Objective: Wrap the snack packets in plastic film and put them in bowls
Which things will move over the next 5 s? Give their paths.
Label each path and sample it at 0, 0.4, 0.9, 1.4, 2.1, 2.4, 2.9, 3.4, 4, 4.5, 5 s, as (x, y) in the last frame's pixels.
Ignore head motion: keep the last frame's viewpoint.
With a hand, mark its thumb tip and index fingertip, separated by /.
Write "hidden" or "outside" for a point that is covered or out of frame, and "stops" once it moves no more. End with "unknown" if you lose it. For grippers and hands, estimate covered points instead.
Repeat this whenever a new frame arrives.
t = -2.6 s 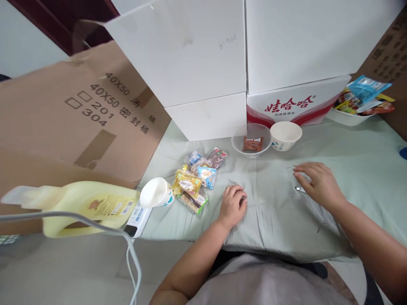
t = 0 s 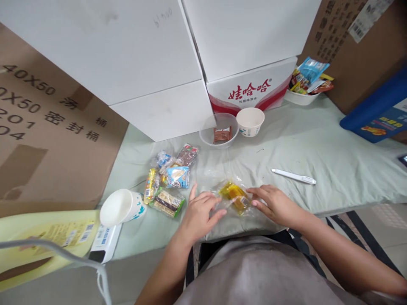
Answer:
clear plastic film: (234, 197) (245, 204) (231, 194) (235, 196) (232, 201) (232, 196) (239, 189) (244, 192) (238, 193) (239, 192) (239, 188)
yellow snack packet: (235, 196) (240, 197) (214, 141) (217, 131) stops
left hand: (224, 210)/(223, 202) (227, 199)/(237, 191) (211, 156)/(209, 146) (223, 186)/(220, 173) (203, 221)/(207, 221) (202, 206)/(201, 208) (210, 179)/(210, 176) (230, 195)/(230, 186) (219, 202)/(218, 186) (200, 210)/(206, 211) (203, 185)/(203, 180)
right hand: (252, 201)/(246, 192) (250, 187)/(245, 178) (250, 188)/(246, 178) (248, 190)/(247, 175) (263, 223)/(253, 219) (270, 200)/(267, 204) (270, 185)/(267, 176) (271, 184)/(269, 175) (257, 205)/(255, 183) (279, 204)/(278, 205) (274, 178)/(273, 177)

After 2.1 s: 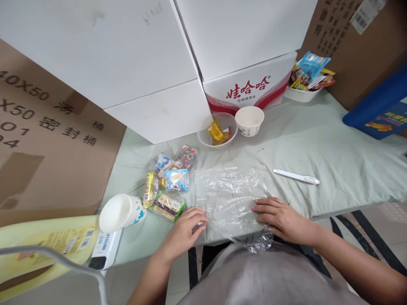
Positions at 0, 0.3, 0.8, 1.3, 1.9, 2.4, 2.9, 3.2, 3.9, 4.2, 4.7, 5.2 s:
clear plastic film: (233, 203) (233, 199) (240, 191) (245, 194) (238, 195) (240, 194) (240, 190) (239, 190) (240, 194) (247, 196) (240, 191) (236, 194)
left hand: (203, 226)/(208, 226) (202, 211)/(201, 213) (210, 182)/(209, 179) (230, 198)/(230, 188) (219, 205)/(219, 188) (201, 214)/(206, 215) (203, 188)/(203, 183) (231, 200)/(227, 181) (268, 239)/(270, 208) (265, 237)/(267, 211) (249, 215)/(243, 199) (243, 211)/(242, 208)
right hand: (265, 227)/(255, 222) (272, 203)/(269, 207) (272, 186)/(268, 176) (272, 185)/(270, 176) (259, 207)/(256, 185) (281, 206)/(280, 207) (275, 179)/(275, 177) (255, 209)/(248, 187) (279, 228)/(268, 227) (283, 226)/(273, 224) (237, 183)/(230, 171) (232, 182)/(227, 174)

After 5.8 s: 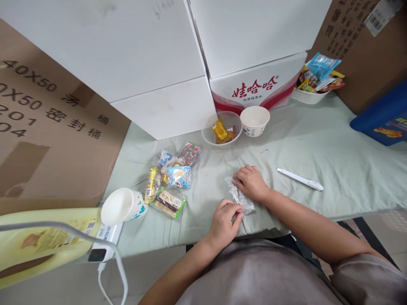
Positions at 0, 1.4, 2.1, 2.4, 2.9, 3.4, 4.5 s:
clear plastic film: (240, 195) (248, 183) (245, 178) (245, 177) (241, 176) (251, 121) hidden
white utility knife: (300, 180) (300, 180) (300, 180) (300, 180) (300, 180) (300, 180) (288, 176)
left hand: (240, 212)/(244, 210) (245, 185)/(250, 177) (235, 182)/(243, 164) (242, 180)/(244, 173) (234, 178)/(239, 170) (237, 178)/(240, 174) (191, 171)/(183, 163)
right hand: (234, 181)/(235, 177) (256, 199)/(252, 197) (247, 170)/(249, 170) (248, 169)/(250, 169) (247, 178)/(243, 180) (250, 122)/(250, 121) (288, 182)/(290, 173)

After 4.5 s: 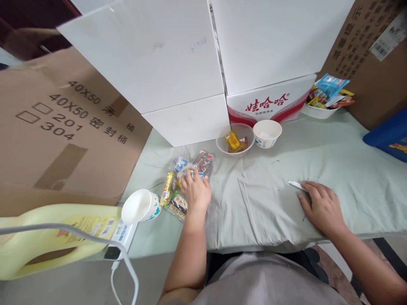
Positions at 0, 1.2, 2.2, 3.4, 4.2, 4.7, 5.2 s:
blue snack packet: hidden (260, 190) (254, 192) (257, 195) (246, 199) (247, 198) (250, 202)
clear plastic film: hidden (260, 190) (254, 191) (255, 189) (262, 198) (255, 189) (245, 193)
white utility knife: (300, 187) (294, 189) (263, 191) (308, 183) stops
left hand: (205, 177)/(198, 169) (239, 194)/(246, 194) (248, 197)/(241, 185) (237, 192)/(234, 192) (232, 186)/(232, 189) (237, 189)/(244, 187) (250, 211)/(245, 196)
right hand: (300, 194)/(301, 185) (299, 194)/(292, 189) (270, 198)/(260, 195) (273, 192)/(268, 187) (281, 185)/(277, 181) (270, 191)/(259, 186) (266, 223)/(259, 192)

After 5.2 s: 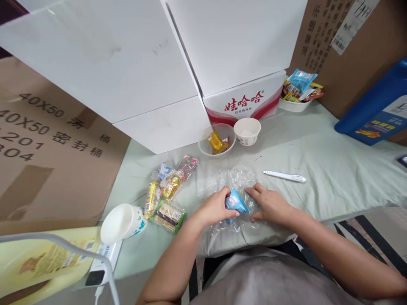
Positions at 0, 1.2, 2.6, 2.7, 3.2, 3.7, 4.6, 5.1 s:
blue snack packet: (236, 202) (207, 144) stops
clear plastic film: (232, 193) (235, 192) (241, 208) (239, 208) (230, 208) (232, 208) (238, 200) (237, 200)
left hand: (236, 211)/(231, 196) (241, 224)/(245, 206) (213, 213)/(213, 212) (212, 213)/(211, 210) (202, 209)/(201, 206) (213, 203)/(206, 206) (204, 198)/(199, 210) (210, 218)/(203, 218)
right hand: (254, 219)/(246, 190) (254, 212)/(248, 195) (268, 195)/(269, 197) (266, 193)/(265, 194) (254, 187)/(254, 186) (257, 188)/(257, 187) (269, 182)/(266, 174) (269, 182)/(266, 176)

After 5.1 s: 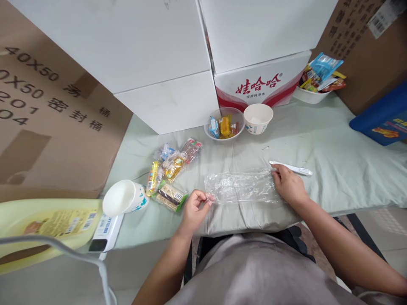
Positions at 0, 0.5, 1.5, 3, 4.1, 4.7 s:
clear plastic film: (240, 187) (241, 189) (243, 192) (240, 187) (232, 196) (235, 194)
left hand: (212, 201)/(205, 200) (209, 188)/(207, 180) (207, 195)/(214, 179) (203, 194)/(204, 190) (258, 224)/(258, 205) (239, 200)/(235, 196)
right hand: (274, 172)/(271, 166) (273, 172)/(271, 170) (273, 173)/(271, 165) (281, 185)/(275, 184) (274, 222)/(267, 214) (254, 216)/(246, 193)

